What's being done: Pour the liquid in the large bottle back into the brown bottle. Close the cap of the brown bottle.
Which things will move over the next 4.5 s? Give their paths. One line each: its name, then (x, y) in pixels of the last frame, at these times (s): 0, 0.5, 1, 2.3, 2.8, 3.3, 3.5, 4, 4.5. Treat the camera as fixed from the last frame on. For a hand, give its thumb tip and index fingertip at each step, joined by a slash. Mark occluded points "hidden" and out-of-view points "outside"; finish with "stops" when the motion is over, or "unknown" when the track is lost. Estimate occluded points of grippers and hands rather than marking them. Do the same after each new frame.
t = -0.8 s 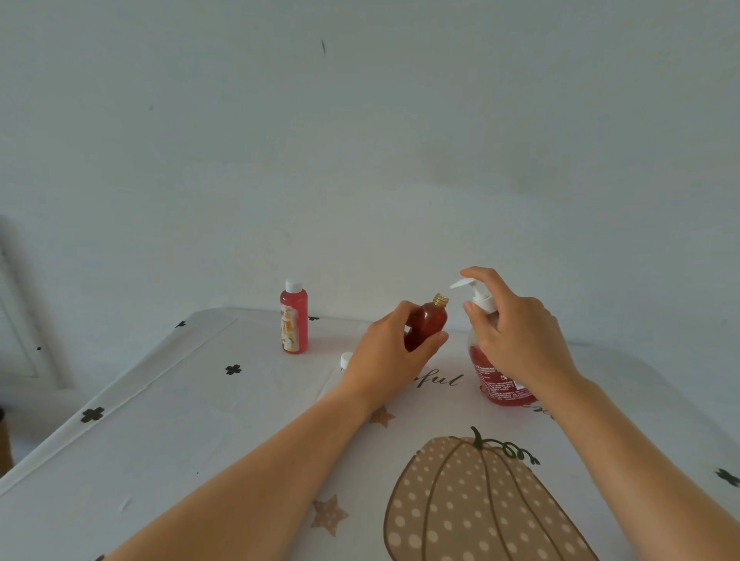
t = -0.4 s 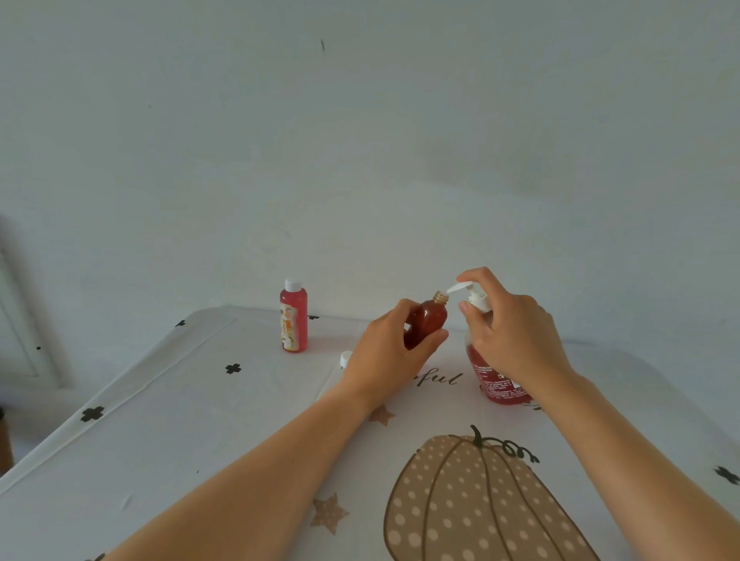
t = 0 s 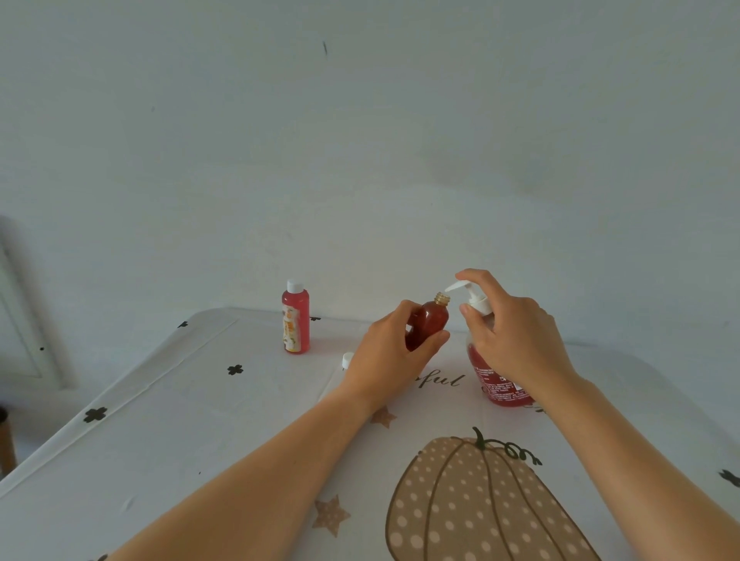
small brown bottle: (424, 324) (426, 325) (427, 325) (374, 289) (357, 280) (388, 292) (408, 307) (425, 330) (432, 329)
large clear pump bottle: (498, 362) (500, 362) (501, 364) (464, 354) stops
small white screw cap: (347, 360) (347, 360) (347, 360) hidden hidden (443, 291) (458, 283) (444, 298) (456, 295)
left hand: (445, 330)/(428, 315) (446, 330)/(428, 315) (446, 330)/(429, 316) (390, 286)/(378, 279) (373, 280)/(357, 266) (403, 296)/(393, 285) (423, 307)/(416, 295) (444, 325)/(440, 322) (448, 328)/(445, 321)
right hand: (463, 303)/(459, 273) (466, 302)/(463, 272) (466, 302)/(464, 272) (465, 301)/(453, 289) (367, 384)/(339, 355) (449, 295)/(443, 284) (464, 289)/(459, 274) (458, 294)/(440, 284) (467, 280)/(458, 296)

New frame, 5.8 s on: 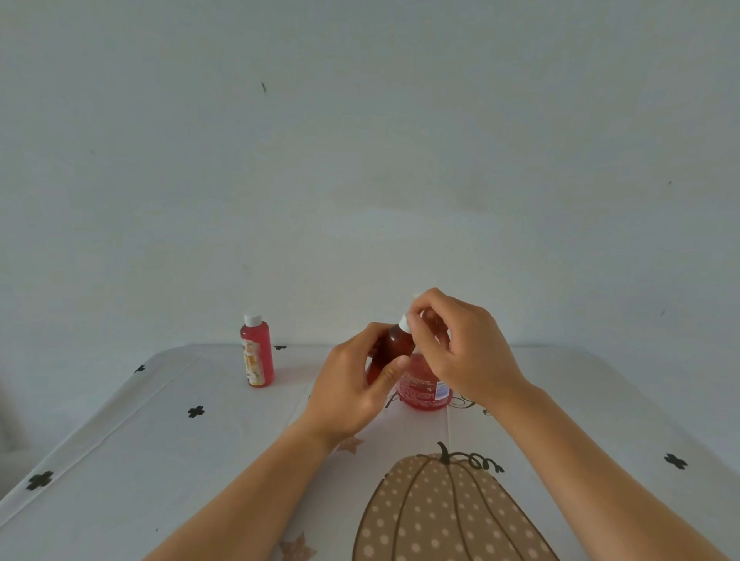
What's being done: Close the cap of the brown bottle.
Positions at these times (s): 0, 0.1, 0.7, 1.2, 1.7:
small brown bottle: (390, 353) (389, 353) (390, 362) (377, 364) (377, 370)
small white screw cap: (407, 323) (405, 323) (390, 325) (379, 326) (379, 333)
left hand: (409, 352)/(404, 341) (408, 353)/(403, 342) (417, 365)/(408, 352) (392, 352)/(375, 340) (369, 326)/(355, 297)
right hand: (410, 314)/(414, 322) (403, 313)/(428, 336) (407, 325)/(441, 350) (447, 293)/(467, 311) (427, 355)/(423, 342)

